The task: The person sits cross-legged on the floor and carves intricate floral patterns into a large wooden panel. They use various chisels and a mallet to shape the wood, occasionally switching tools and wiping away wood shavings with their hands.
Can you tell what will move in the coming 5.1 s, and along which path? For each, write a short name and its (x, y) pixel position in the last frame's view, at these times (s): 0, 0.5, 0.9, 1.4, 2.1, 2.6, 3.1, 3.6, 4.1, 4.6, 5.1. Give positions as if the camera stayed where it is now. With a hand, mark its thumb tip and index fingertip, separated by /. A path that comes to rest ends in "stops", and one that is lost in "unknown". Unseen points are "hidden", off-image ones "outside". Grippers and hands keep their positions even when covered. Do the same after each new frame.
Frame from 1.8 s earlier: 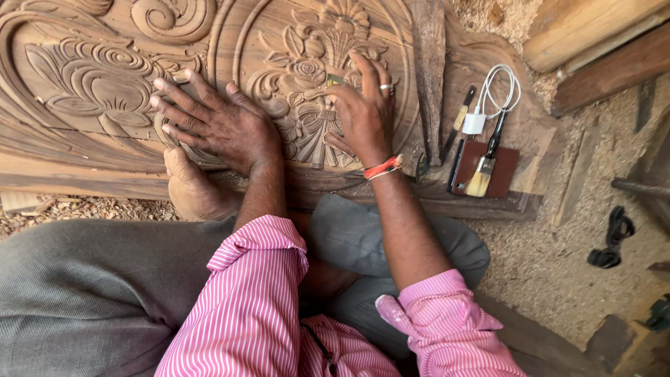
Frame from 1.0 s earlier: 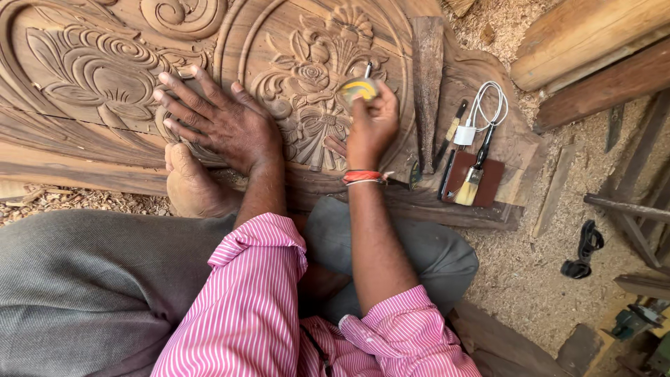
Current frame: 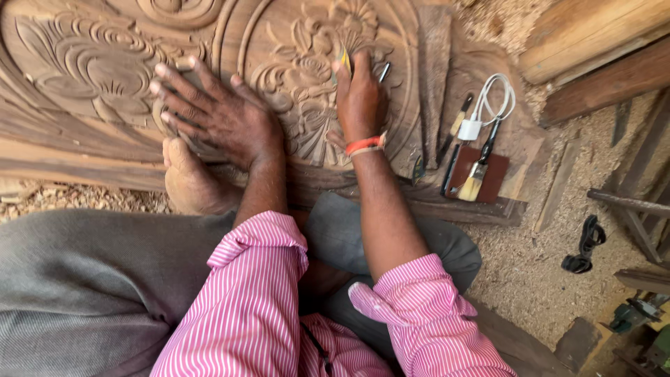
yellow-green sandpaper piece: (341, 63) (339, 75) (336, 71) (337, 65) (341, 72) (339, 64) (326, 86) (382, 121) (385, 141) (392, 132) (392, 132)
thin dark metal chisel: hidden hidden hidden hidden hidden hidden hidden (353, 185) (353, 185) (341, 184) (348, 198)
left hand: (232, 77)/(187, 58) (233, 74)/(188, 55) (231, 75)/(187, 58) (232, 74)/(186, 54) (233, 76)/(188, 58) (231, 72)/(184, 55) (232, 70)/(184, 50) (229, 80)/(177, 59) (327, 160)/(317, 150) (322, 200)/(321, 189) (353, 184)/(347, 175)
right hand: (339, 68)/(352, 71) (339, 71)/(351, 72) (338, 73)/(350, 76) (343, 65)/(354, 65) (346, 68)/(358, 71) (344, 73)/(355, 78) (331, 81)/(338, 92) (386, 137)/(387, 142) (388, 162)/(388, 166) (362, 199)/(364, 191) (388, 201)/(395, 195)

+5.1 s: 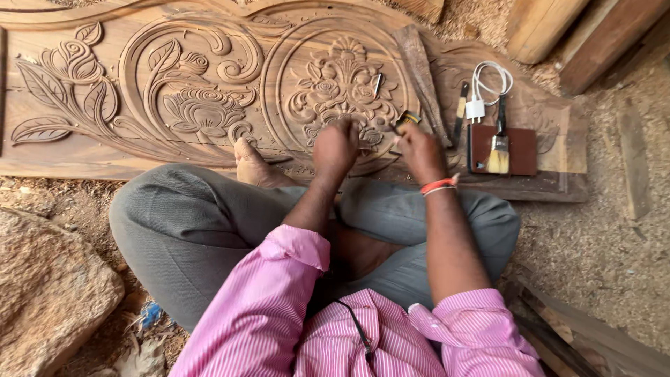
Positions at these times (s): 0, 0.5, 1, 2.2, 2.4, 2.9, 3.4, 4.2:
thin dark metal chisel: (363, 149) (356, 136) (315, 45) (280, 118) (280, 114) (286, 112) (288, 110) hidden
long wooden mallet: (423, 82) (423, 82) (423, 82) (392, 66) (391, 68) (386, 68) (352, 67) (282, 83)
left hand: (356, 128)/(354, 128) (348, 145)/(356, 141) (301, 68)/(302, 61) (289, 106)/(290, 109) (288, 102)/(288, 97) (293, 100)/(291, 94) (296, 100)/(297, 96) (307, 104)/(301, 102)
right hand: (394, 143)/(398, 137) (363, 132)/(361, 131) (415, 97)/(439, 75) (389, 86)/(404, 95) (384, 85)/(401, 93) (378, 84)/(395, 88) (354, 89)/(374, 75) (324, 84)/(310, 46)

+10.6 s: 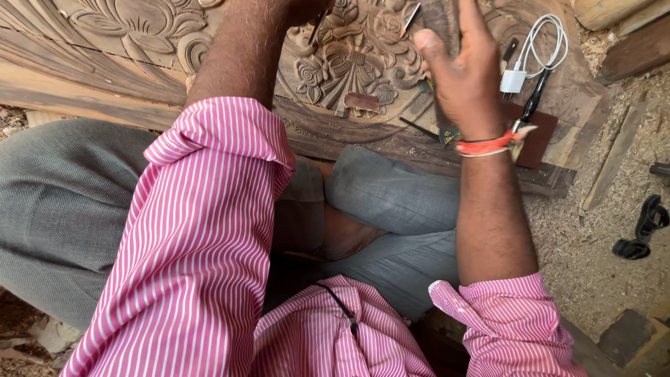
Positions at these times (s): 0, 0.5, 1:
long wooden mallet: (440, 26) (418, 39) (406, 37)
right hand: (411, 42)/outside (410, 75)/(445, 8) (394, 85)/(436, 23)

